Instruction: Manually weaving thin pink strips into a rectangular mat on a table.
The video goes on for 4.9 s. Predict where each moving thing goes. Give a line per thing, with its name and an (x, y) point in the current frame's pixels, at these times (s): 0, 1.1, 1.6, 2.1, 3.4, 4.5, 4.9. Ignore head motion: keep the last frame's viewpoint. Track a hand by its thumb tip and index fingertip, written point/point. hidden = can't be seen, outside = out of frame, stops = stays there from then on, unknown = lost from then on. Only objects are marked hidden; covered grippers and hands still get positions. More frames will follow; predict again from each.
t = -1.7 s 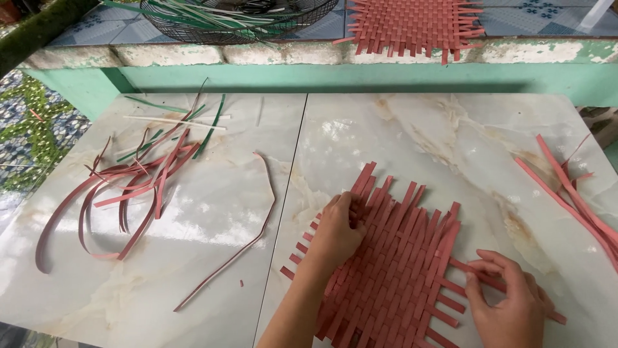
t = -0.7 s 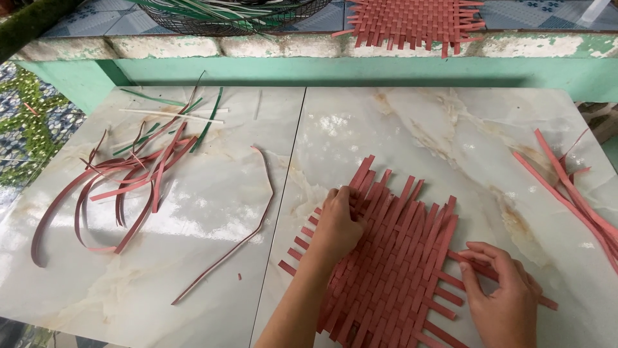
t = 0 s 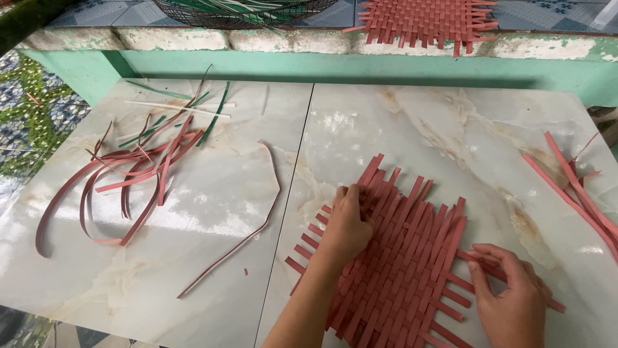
flat pink weaving strip: (460, 254) (458, 251) (452, 248) (447, 245) (440, 237) (421, 234) (419, 234)
left hand: (365, 221)/(368, 196) (356, 213)/(361, 199) (359, 216)/(361, 200) (362, 217)/(356, 186) (379, 249)/(376, 237) (390, 253)/(360, 205) (390, 254)/(363, 209)
right hand: (473, 267)/(477, 251) (473, 267)/(478, 248) (471, 263)/(476, 247) (469, 264)/(477, 247) (467, 256)/(479, 237) (426, 287)/(469, 230) (424, 284)/(472, 223)

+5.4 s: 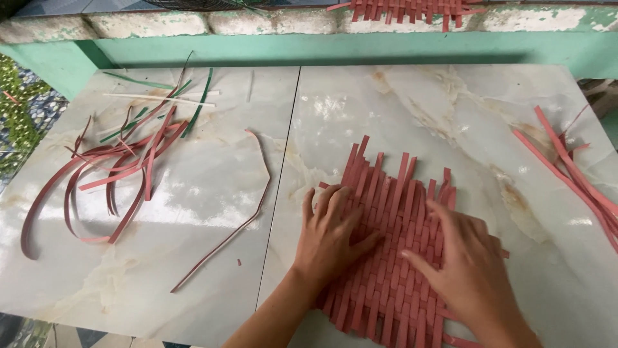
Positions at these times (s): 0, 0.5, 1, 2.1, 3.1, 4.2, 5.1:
left hand: (381, 232)/(360, 212) (377, 232)/(365, 213) (343, 223)/(363, 218) (369, 234)/(372, 218) (374, 237)/(374, 215) (377, 238)/(370, 212) (380, 236)/(368, 217)
right hand: (405, 260)/(432, 202) (389, 255)/(410, 189) (389, 252)/(405, 191) (441, 245)/(470, 213) (472, 225)/(459, 232) (416, 246)/(422, 223) (496, 243)/(494, 228)

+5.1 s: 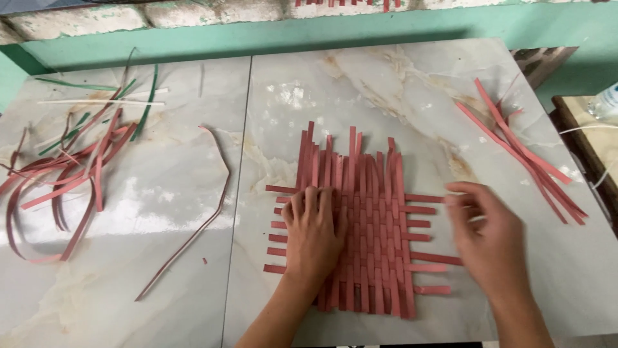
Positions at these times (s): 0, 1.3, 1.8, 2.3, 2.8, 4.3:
thin bent pink strip: (219, 209) (219, 209) (218, 207) (413, 199) (429, 229) (161, 199)
left hand: (342, 213)/(329, 196) (329, 206)/(329, 185) (205, 221)/(213, 213) (357, 276)/(364, 274) (378, 310)/(381, 304) (156, 211)/(165, 203)
right hand: (441, 204)/(440, 191) (414, 269)/(412, 250) (412, 266)/(440, 236) (477, 265)/(464, 252) (406, 266)/(403, 267) (551, 188)/(545, 188)

